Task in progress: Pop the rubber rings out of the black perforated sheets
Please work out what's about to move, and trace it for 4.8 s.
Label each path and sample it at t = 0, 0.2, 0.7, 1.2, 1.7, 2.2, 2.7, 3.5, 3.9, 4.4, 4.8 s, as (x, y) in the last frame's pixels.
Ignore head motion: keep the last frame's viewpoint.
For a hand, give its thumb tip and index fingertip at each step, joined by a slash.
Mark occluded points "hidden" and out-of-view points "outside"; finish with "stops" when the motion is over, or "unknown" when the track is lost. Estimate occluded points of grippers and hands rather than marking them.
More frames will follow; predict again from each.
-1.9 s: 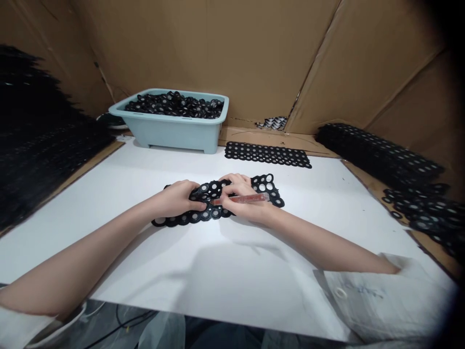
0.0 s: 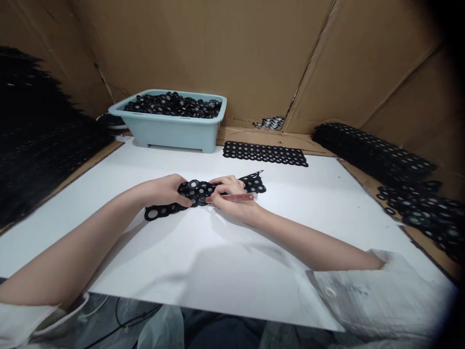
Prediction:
black perforated rubber sheet: (203, 193) (203, 193) (204, 189) (208, 191) (204, 197) (209, 204) (210, 204) (214, 200) (224, 192) (226, 192) (228, 192)
red pen-shaped tool: (232, 198) (234, 198) (229, 202) (229, 192) (245, 180) (244, 179) (246, 179) (240, 190) (244, 186) (246, 182) (259, 182)
left hand: (193, 204)/(186, 203) (193, 203)/(188, 203) (197, 200)/(192, 200) (203, 196)/(192, 201) (199, 203)/(196, 204) (202, 196)/(204, 192) (203, 183)/(204, 183) (208, 185)/(208, 186) (221, 178)/(219, 179) (223, 181)/(221, 180) (225, 187)/(218, 189)
right hand: (214, 193)/(211, 205) (216, 194)/(212, 205) (212, 196)/(214, 205) (214, 190)/(217, 203) (226, 181)/(223, 193) (226, 182)/(225, 195) (229, 179)/(230, 193) (223, 182)/(227, 194) (229, 180)/(235, 188) (234, 177)/(239, 187) (241, 178)/(245, 188)

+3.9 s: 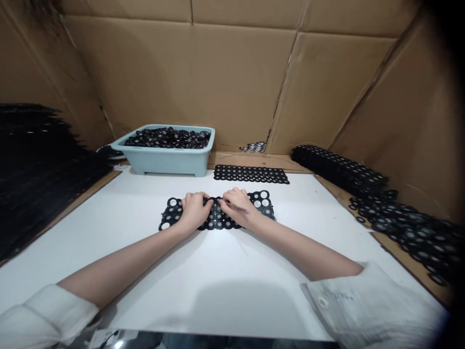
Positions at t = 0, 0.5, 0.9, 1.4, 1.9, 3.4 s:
red pen-shaped tool: (234, 207) (235, 203) (246, 202) (239, 214) (246, 205) (241, 214)
left hand: (213, 200)/(212, 202) (215, 204)/(213, 202) (216, 209)/(211, 211) (217, 208)/(212, 212) (218, 213)/(212, 210) (219, 214)/(213, 201)
right hand: (220, 203)/(226, 210) (224, 199)/(230, 208) (230, 200)/(234, 209) (226, 207)/(230, 212) (231, 205)/(237, 214) (226, 209)/(230, 216)

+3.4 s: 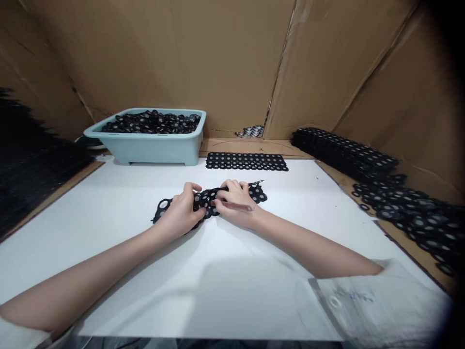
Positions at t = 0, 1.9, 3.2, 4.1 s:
black perforated rubber sheet: (209, 202) (205, 208) (203, 218) (204, 214)
red pen-shaped tool: (232, 206) (241, 202) (240, 206) (236, 215)
left hand: (207, 207)/(202, 193) (204, 213)/(192, 219) (204, 202)/(205, 201) (205, 207)/(204, 202)
right hand: (216, 200)/(221, 208) (222, 204)/(227, 217) (223, 196)/(224, 212) (217, 201)/(220, 209)

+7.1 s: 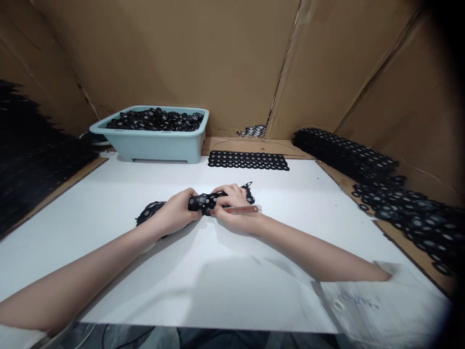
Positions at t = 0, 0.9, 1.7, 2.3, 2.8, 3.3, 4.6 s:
black perforated rubber sheet: (201, 204) (204, 201) (197, 218) (194, 223) (195, 224) (198, 218) (195, 223)
red pen-shaped tool: (237, 209) (230, 207) (243, 198) (247, 198) (246, 201) (237, 211) (237, 207)
left hand: (201, 211)/(198, 204) (206, 211)/(201, 204) (196, 222)/(194, 214) (200, 214)/(200, 213) (204, 203)/(204, 205) (209, 199)/(208, 201) (210, 210)/(203, 208)
right hand: (217, 207)/(216, 216) (213, 204)/(217, 213) (223, 193)/(217, 203) (225, 193)/(217, 202) (226, 194)/(223, 206) (218, 196)/(221, 205) (217, 200)/(221, 210)

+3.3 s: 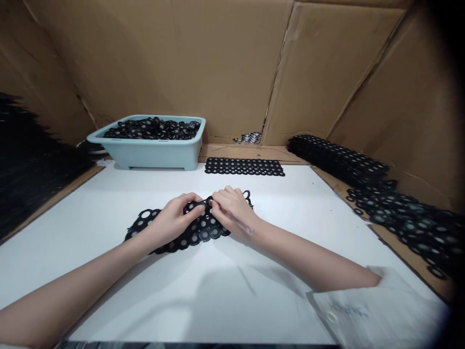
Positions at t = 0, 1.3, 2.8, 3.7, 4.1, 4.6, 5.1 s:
black perforated rubber sheet: (195, 227) (192, 232) (191, 223) (192, 225) (186, 221) (184, 231) (183, 236)
red pen-shaped tool: (234, 218) (234, 214) (238, 214) (229, 228) (243, 204) (243, 205) (233, 214)
left hand: (206, 207)/(206, 209) (208, 218)/(200, 216) (199, 228)/(194, 229) (201, 229)/(192, 234) (194, 225)/(190, 213) (203, 207)/(205, 210) (204, 212)/(202, 213)
right hand: (215, 204)/(218, 213) (214, 208)/(218, 218) (217, 215)/(221, 227) (211, 220)/(218, 229) (222, 200)/(214, 205) (221, 202)/(214, 212) (214, 206)/(220, 215)

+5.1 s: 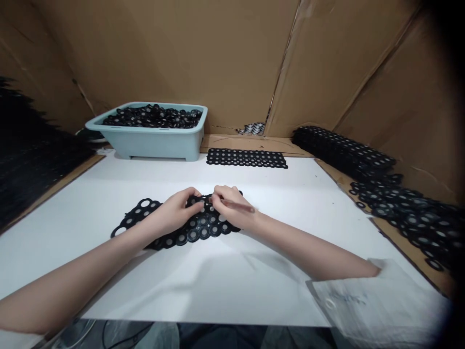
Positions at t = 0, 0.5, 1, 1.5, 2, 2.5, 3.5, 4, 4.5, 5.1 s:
black perforated rubber sheet: (184, 225) (183, 223) (187, 218) (189, 220) (188, 218) (187, 215) (189, 215) (185, 213) (183, 218) (181, 230)
red pen-shaped tool: (234, 205) (238, 202) (235, 207) (241, 201) (237, 213) (241, 202) (237, 201) (245, 193) (244, 201) (245, 198)
left hand: (205, 202)/(203, 203) (204, 209)/(201, 195) (204, 202)/(200, 192) (207, 217)/(202, 216) (207, 214)/(205, 218) (203, 213)/(203, 203) (202, 216)/(207, 209) (197, 207)/(203, 186) (204, 196)/(204, 197) (205, 198)/(203, 202)
right hand: (215, 197)/(221, 206) (216, 201)/(219, 211) (214, 198)/(218, 207) (223, 205)/(226, 216) (216, 203)/(224, 211) (218, 204)/(216, 216) (216, 207)/(225, 212) (224, 188)/(230, 198) (219, 190)/(222, 202) (218, 190)/(223, 200)

